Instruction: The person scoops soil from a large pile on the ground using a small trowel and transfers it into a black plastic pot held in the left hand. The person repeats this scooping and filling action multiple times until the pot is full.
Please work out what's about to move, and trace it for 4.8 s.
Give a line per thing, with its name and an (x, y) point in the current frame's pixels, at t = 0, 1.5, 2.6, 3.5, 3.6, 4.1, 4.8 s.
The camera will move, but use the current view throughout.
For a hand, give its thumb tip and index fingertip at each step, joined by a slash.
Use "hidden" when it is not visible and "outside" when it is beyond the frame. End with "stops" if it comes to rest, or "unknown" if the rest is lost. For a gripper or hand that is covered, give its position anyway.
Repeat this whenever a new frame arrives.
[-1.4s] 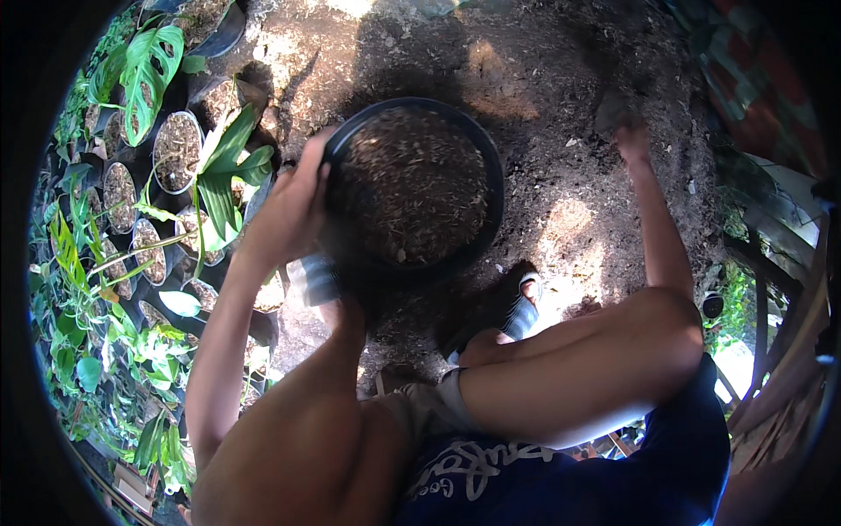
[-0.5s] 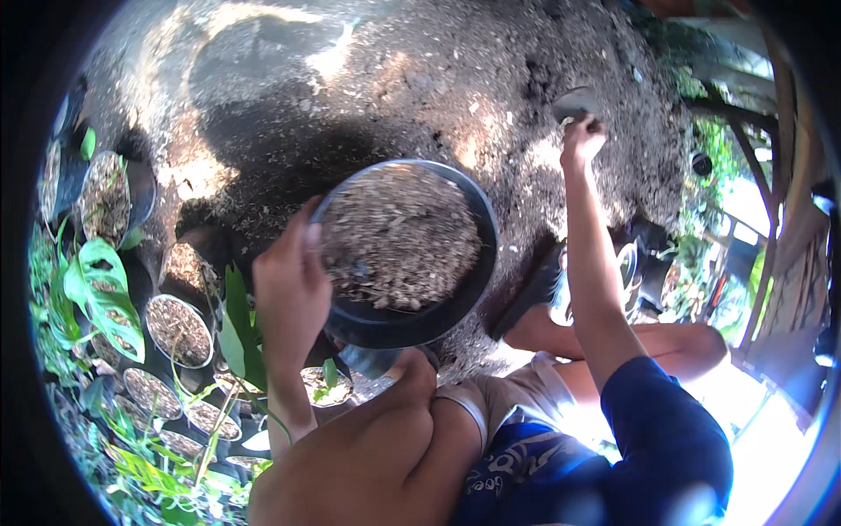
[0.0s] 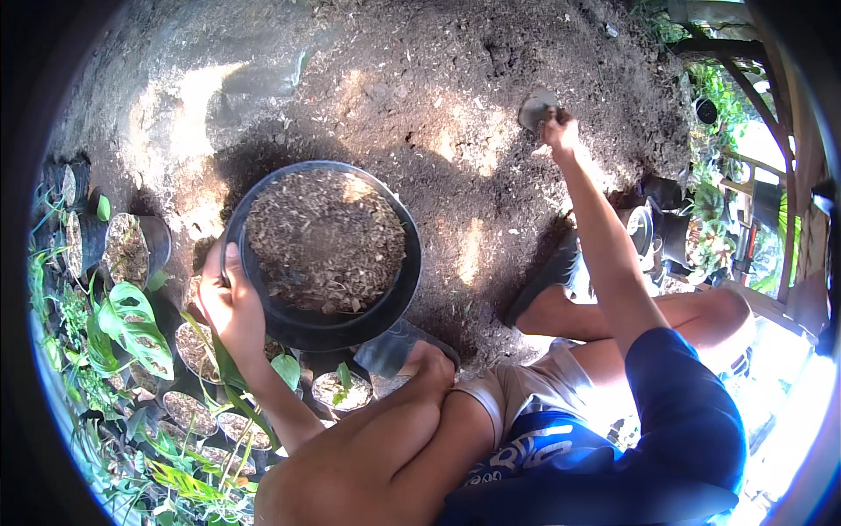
black plastic pot with soil mix: (323, 255) (340, 255) stops
small metal trowel: (539, 112) (521, 140) (543, 215) hidden hidden hidden (596, 126)
right hand: (558, 107)/(555, 109) (526, 149)/(527, 152) (562, 217)/(555, 207) (575, 142)/(568, 143) (573, 138)/(567, 140) (599, 104)/(597, 105) (606, 130)/(600, 136)

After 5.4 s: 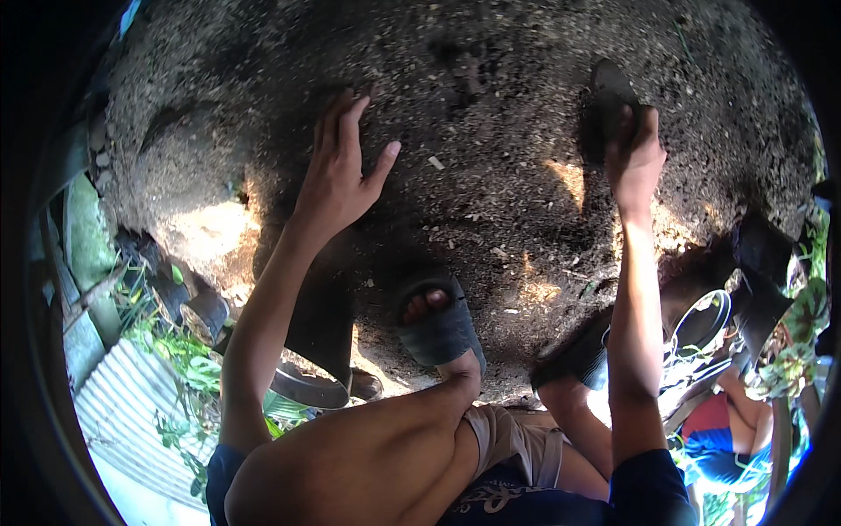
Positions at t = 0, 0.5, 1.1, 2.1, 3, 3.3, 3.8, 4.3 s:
small metal trowel: (612, 100) (553, 128) (548, 139) (675, 55) (633, 35) (686, 52) (691, 79) (670, 83)
left hand: (391, 144)/(368, 95) (343, 199)/(320, 155) (328, 192)/(313, 158) (321, 195)/(312, 162) (322, 197)/(312, 163) (319, 195)/(308, 163) (323, 197)/(313, 165) (326, 194)/(317, 162)
right hand: (645, 109)/(645, 114) (581, 144)/(577, 142) (601, 154)/(577, 145) (667, 66)/(658, 49) (640, 40)/(629, 24) (682, 57)/(678, 42) (702, 86)/(699, 74) (687, 83)/(680, 68)

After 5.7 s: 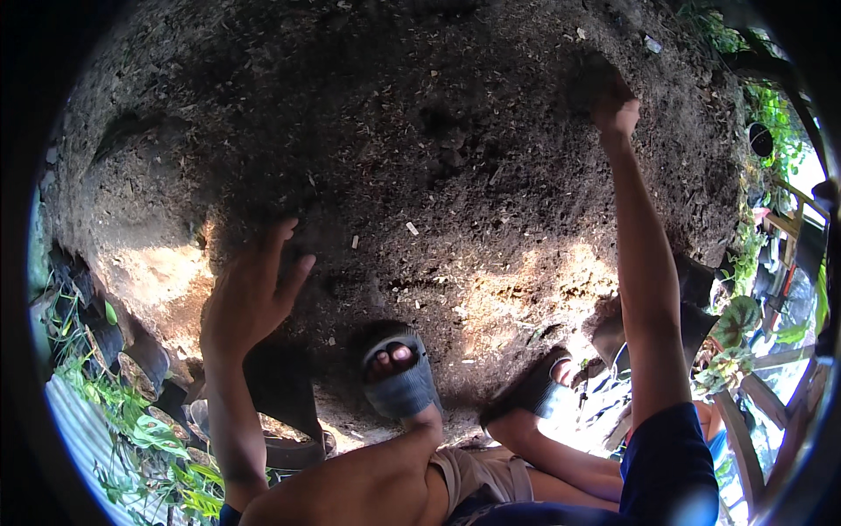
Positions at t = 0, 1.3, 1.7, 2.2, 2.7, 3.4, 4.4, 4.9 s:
small metal trowel: (594, 82) (592, 81) (566, 47) (636, 64) (555, 103) (584, 88) (565, 93) (574, 90)
right hand: (610, 89)/(610, 75) (601, 78)/(599, 94) (570, 45)/(576, 56) (642, 55)/(652, 67) (562, 95)/(559, 106) (585, 94)/(588, 94) (584, 87)/(576, 92) (580, 84)/(590, 102)

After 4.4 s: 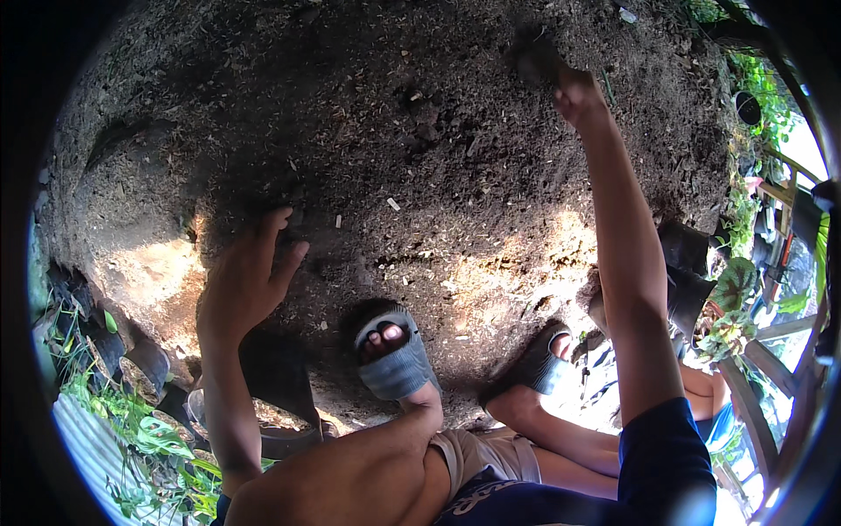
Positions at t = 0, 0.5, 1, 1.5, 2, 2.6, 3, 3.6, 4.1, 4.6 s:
small metal trowel: (540, 66) (548, 62) (590, 71) (580, 51) (526, 61) (495, 58) (501, 62) (500, 58) (514, 23) (478, 57)
right hand: (558, 59)/(551, 64) (553, 55)/(565, 73) (583, 65)/(599, 75) (586, 53)/(585, 65) (534, 48)/(529, 56) (505, 47)/(498, 43) (515, 46)/(519, 54) (517, 55)/(518, 47) (509, 32)/(507, 26) (475, 42)/(478, 51)

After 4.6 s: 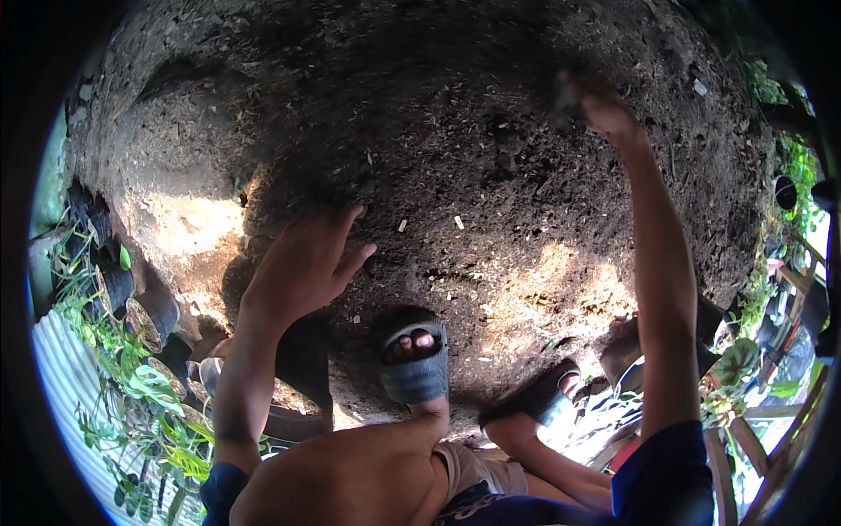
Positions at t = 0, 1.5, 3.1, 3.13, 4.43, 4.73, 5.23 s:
small metal trowel: (562, 97) (514, 42) (605, 217) (601, 217) (631, 254) (627, 269) (582, 284)
left hand: (365, 250)/(354, 210) (363, 250)/(350, 208) (355, 247)/(348, 208) (356, 248)/(348, 209) (354, 225)/(352, 199) stops
right hand: (564, 83)/(563, 91) (499, 37)/(505, 57) (646, 200)/(627, 204) (636, 204)/(615, 209) (641, 263)/(629, 267) (644, 272)/(624, 286) (594, 291)/(593, 294)

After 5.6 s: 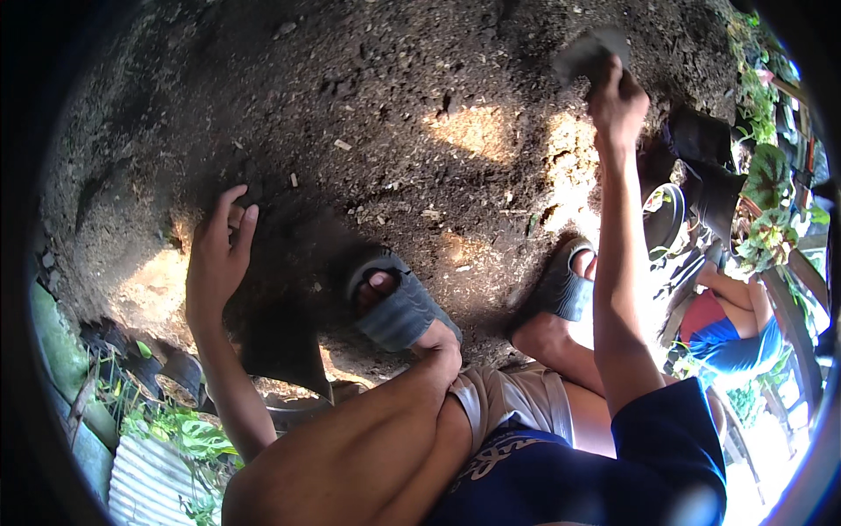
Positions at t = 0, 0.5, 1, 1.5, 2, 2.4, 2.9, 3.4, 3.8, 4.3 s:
small metal trowel: (591, 58) (512, 104) (462, 142) (464, 104) (445, 115) (410, 72) (346, 116) (377, 114) (452, 30) (334, 40)
left hand: (252, 210)/(243, 190) (255, 208)/(244, 187) (252, 204)/(241, 182) (249, 203)/(239, 180) (248, 204)/(235, 185) (203, 205)/(203, 178) (190, 218)/(184, 180) (205, 227)/(204, 189) (208, 226)/(206, 189) (213, 225)/(210, 190)
right hand: (613, 60)/(590, 79) (515, 93)/(525, 119) (479, 130)/(478, 145) (482, 99)/(482, 106) (466, 109)/(471, 124) (427, 70)/(433, 79) (357, 113)/(362, 106) (386, 111)/(398, 121) (475, 22)/(465, 30) (350, 27)/(354, 37)

